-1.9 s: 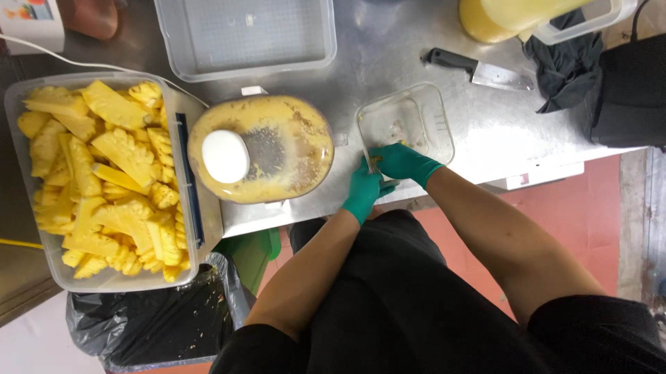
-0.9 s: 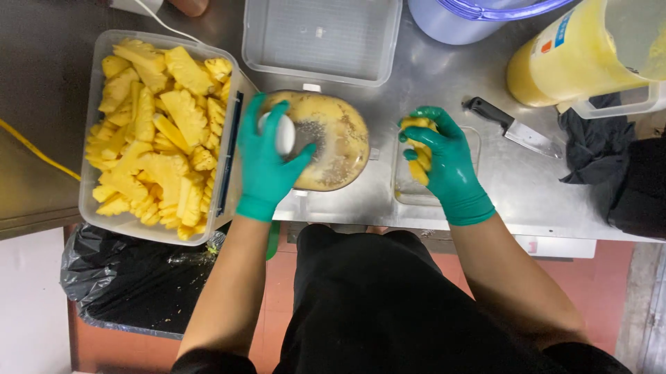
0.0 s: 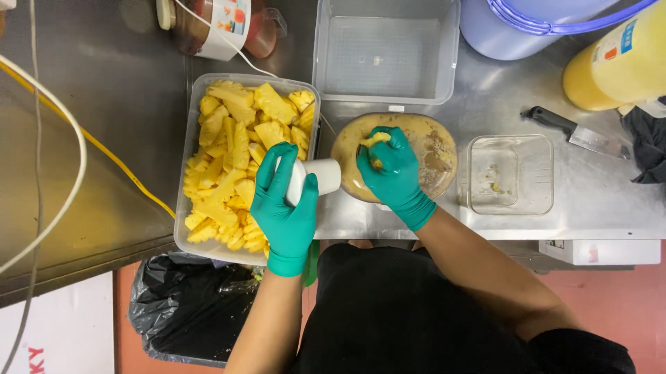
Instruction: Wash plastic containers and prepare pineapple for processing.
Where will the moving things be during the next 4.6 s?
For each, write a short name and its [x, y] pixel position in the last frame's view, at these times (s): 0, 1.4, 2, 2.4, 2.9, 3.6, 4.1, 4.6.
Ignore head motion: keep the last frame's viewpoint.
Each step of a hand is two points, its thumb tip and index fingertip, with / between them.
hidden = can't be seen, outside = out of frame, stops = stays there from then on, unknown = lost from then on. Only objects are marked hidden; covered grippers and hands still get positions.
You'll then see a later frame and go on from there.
small clear square container: [510, 175] [513, 173] [535, 166] stops
white juicer pusher: [310, 179] [383, 148] [372, 149] [372, 154] [371, 145] [435, 114] [361, 143] [364, 156]
pineapple wedge: [273, 216] [273, 216] [273, 216] [273, 216] [273, 216] [273, 216] [262, 198] [253, 204]
left hand: [310, 177]/[295, 148] [404, 146]/[404, 127] [379, 203]/[379, 205] [306, 216]/[289, 212] [275, 216]/[254, 210] [371, 158]/[361, 136] [285, 227]/[269, 212] [278, 212]/[253, 199]
right hand: [359, 150]/[368, 151] [557, 173]/[564, 170] [474, 150]/[470, 137] [389, 177]/[374, 149] [376, 182]/[351, 147] [444, 144]/[449, 84] [350, 168]/[340, 148] [351, 175]/[344, 150]

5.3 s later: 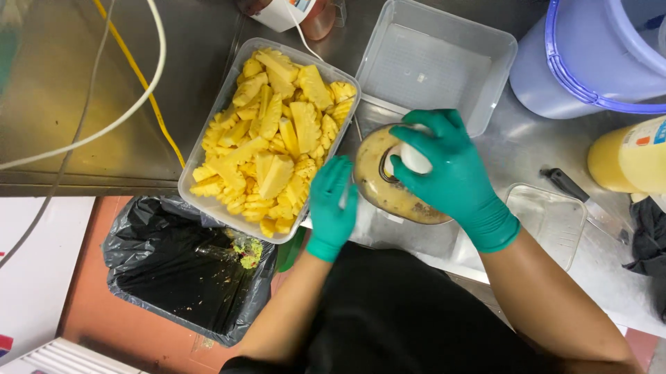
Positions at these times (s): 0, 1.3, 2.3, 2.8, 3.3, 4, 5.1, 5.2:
white juicer pusher: [412, 155] [490, 153] [392, 163] [387, 167] [492, 160] [394, 166] [453, 146] [428, 153]
ridged pineapple slice: [274, 175] [274, 175] [268, 164] [290, 168] [409, 160] hidden hidden hidden
long pineapple slice: [271, 115] [271, 115] [271, 115] [271, 115] [271, 115] [270, 110] [399, 164] hidden
left hand: [353, 188]/[348, 164] [407, 173]/[403, 146] [282, 174]/[258, 165] [258, 154]/[278, 143] [405, 159]/[415, 146] [272, 137]/[266, 105] [407, 170]/[402, 141] [383, 175]/[386, 147]
right hand: [399, 164]/[396, 132] [484, 147]/[506, 121] [380, 170]/[376, 152] [374, 174]/[376, 152] [488, 156]/[514, 126] [376, 173]/[375, 153] [441, 144]/[457, 111] [418, 149]/[430, 120]

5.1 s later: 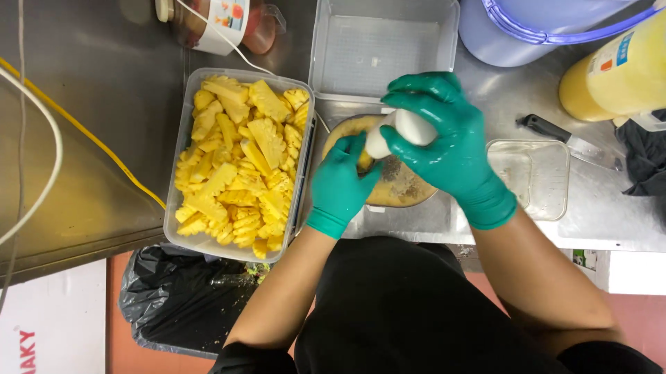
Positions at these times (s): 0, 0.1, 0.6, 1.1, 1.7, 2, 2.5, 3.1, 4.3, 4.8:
white juicer pusher: [404, 131] [383, 143] [355, 161] [362, 161] [348, 157] [346, 158] [406, 115] [372, 148] [381, 151] [357, 155]
smooth pineapple strip: [255, 157] [255, 157] [252, 148] [306, 151] [334, 155] [347, 157] [366, 159] hidden hidden hidden
left hand: [370, 164]/[356, 138] [349, 176]/[343, 149] [265, 157]/[242, 135] [297, 155]/[285, 130] [318, 170]/[320, 147] [334, 177]/[331, 149] [350, 162]/[353, 149] [331, 135]/[337, 127] [326, 158]/[345, 152] [292, 166]/[305, 153]
right hand: [382, 136]/[384, 102] [364, 146]/[364, 116] [339, 170]/[331, 159] [347, 169]/[337, 143] [345, 164]/[337, 148] [344, 174]/[335, 157] [387, 127]/[388, 98] [366, 158]/[362, 134] [373, 157]/[370, 141] [349, 173]/[337, 162]

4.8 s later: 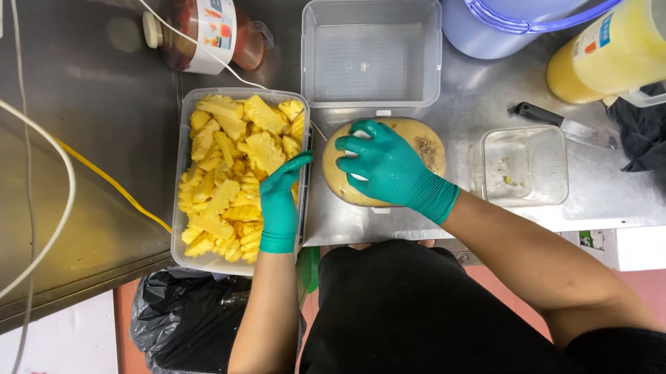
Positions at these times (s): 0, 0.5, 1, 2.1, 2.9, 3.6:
small clear square container: [522, 166] [522, 166] [522, 166] [522, 166] [522, 166] [537, 155]
white juicer pusher: [359, 158] [428, 123] [347, 164] [355, 159] stops
left hand: [296, 176]/[308, 161] [358, 172]/[370, 109] [310, 140]/[321, 121] [346, 209]/[349, 207] [387, 208]/[389, 207] [509, 191]/[493, 185]
right hand: [354, 177]/[341, 166] [410, 124]/[409, 109] [350, 177]/[338, 167] [360, 187]/[353, 154] [479, 198]/[477, 182] [569, 177]/[568, 166]

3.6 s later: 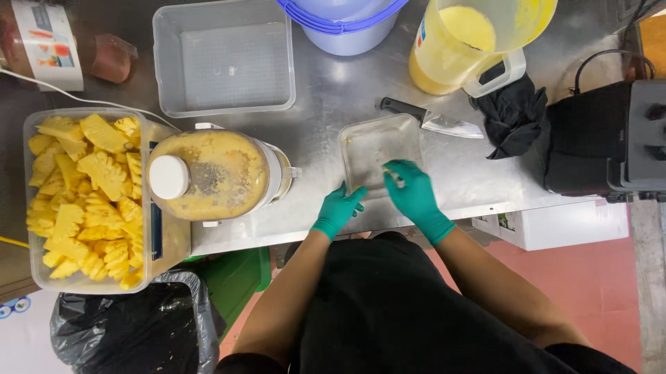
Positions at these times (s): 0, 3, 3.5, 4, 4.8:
small clear square container: [382, 154] [479, 167] stops
right hand: [385, 177]/[386, 166] [421, 203]/[427, 200] [338, 229]/[345, 223] [322, 193]/[325, 186] [286, 181]/[290, 182]

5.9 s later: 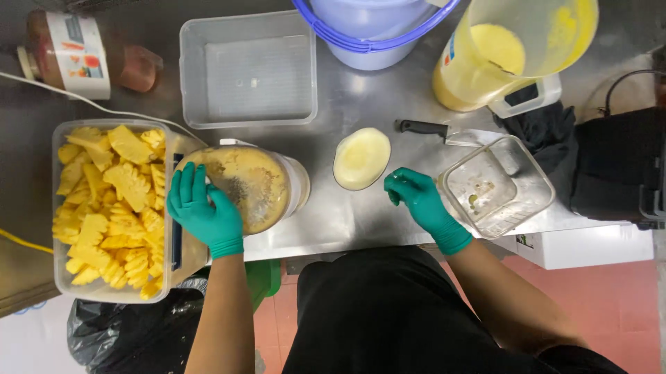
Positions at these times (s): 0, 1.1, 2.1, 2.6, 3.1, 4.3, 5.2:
small clear square container: [497, 185] [497, 185] [497, 185] [497, 185] [497, 185] [497, 185] [475, 205]
clear juice cup with handle: [361, 159] outside [308, 183] [300, 207] hidden hidden [316, 192]
left hand: [211, 184]/[203, 166] [214, 180]/[207, 163] [222, 237]/[207, 224] unknown
right hand: [389, 186]/[388, 192] [536, 32]/[531, 47] [323, 184]/[323, 187] [298, 166]/[307, 156] [210, 150]/[240, 155] [240, 141]/[252, 135] [484, 259]/[489, 247]

